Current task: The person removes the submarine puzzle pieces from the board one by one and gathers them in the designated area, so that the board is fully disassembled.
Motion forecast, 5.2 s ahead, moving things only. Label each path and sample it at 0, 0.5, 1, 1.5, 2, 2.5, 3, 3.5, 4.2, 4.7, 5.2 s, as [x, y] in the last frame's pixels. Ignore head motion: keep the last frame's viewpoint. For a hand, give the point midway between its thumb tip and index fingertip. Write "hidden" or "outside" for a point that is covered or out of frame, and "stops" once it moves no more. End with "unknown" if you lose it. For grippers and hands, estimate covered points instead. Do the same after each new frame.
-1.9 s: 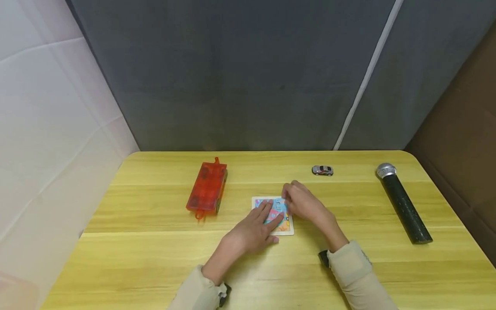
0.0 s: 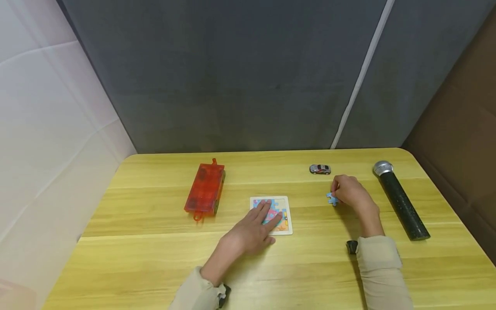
light blue edge puzzle piece: [273, 203] [273, 203] [273, 203] [273, 203] [269, 204] [269, 203] [270, 203] [291, 201] [315, 198] stops
right hand: [321, 194] [322, 196] [304, 193] [272, 204] [266, 203] [263, 203] [262, 198] [282, 196] [307, 194] [307, 195] [288, 193]

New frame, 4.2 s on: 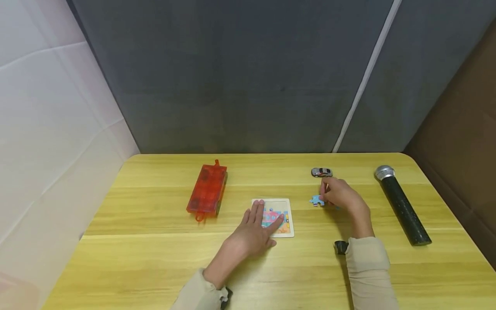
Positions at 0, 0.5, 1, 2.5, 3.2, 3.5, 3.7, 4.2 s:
right hand: [309, 196] [308, 197] [290, 195] [255, 204] [252, 204] [247, 206] [255, 201] unknown

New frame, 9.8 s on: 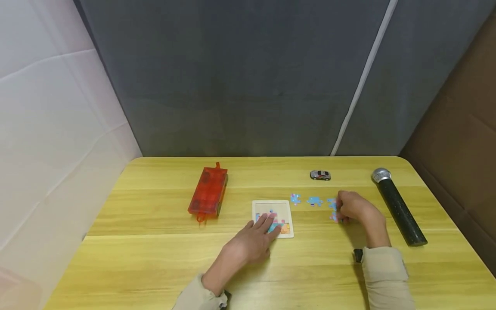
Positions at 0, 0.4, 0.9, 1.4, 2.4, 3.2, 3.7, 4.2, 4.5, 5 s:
pink center puzzle piece: [274, 216] [274, 216] [274, 216] [271, 218] [272, 217] [305, 218] [317, 220] stops
right hand: [327, 211] [327, 211] [278, 211] [262, 212] [261, 213] [291, 209] [304, 212] [307, 211] [308, 211] [270, 212]

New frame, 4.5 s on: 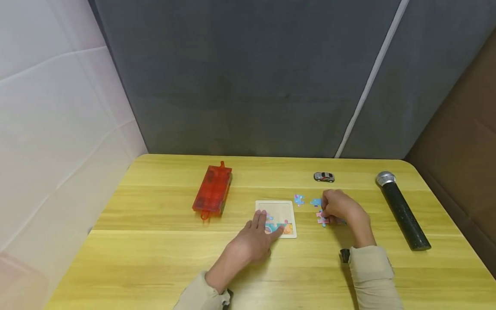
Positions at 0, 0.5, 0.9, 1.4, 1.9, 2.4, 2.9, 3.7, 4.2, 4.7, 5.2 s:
pink and lilac edge puzzle piece: [269, 218] [269, 218] [266, 218] [263, 218] [263, 218] [282, 218] [305, 214] [301, 214] hidden hidden hidden
right hand: [311, 212] [273, 212] [258, 215] [257, 216] [257, 214] [273, 212] [294, 210] [292, 212] [273, 229] [274, 227] [275, 223]

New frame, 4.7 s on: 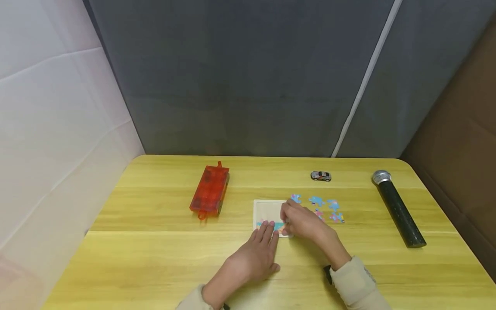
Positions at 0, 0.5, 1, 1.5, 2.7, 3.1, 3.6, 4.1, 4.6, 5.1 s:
orange corner puzzle piece: [283, 230] [284, 229] [301, 229] [341, 233] [342, 232] [342, 232] [342, 232] [342, 232] hidden hidden
teal and orange edge puzzle piece: [277, 226] [277, 226] [277, 226] [277, 226] [277, 226] [270, 228] [270, 227] [272, 224] [312, 235] [321, 233]
right hand: [272, 227] [272, 223] [289, 220] [327, 225] [296, 218] [265, 230] [264, 227] [266, 220] [302, 227] [315, 226]

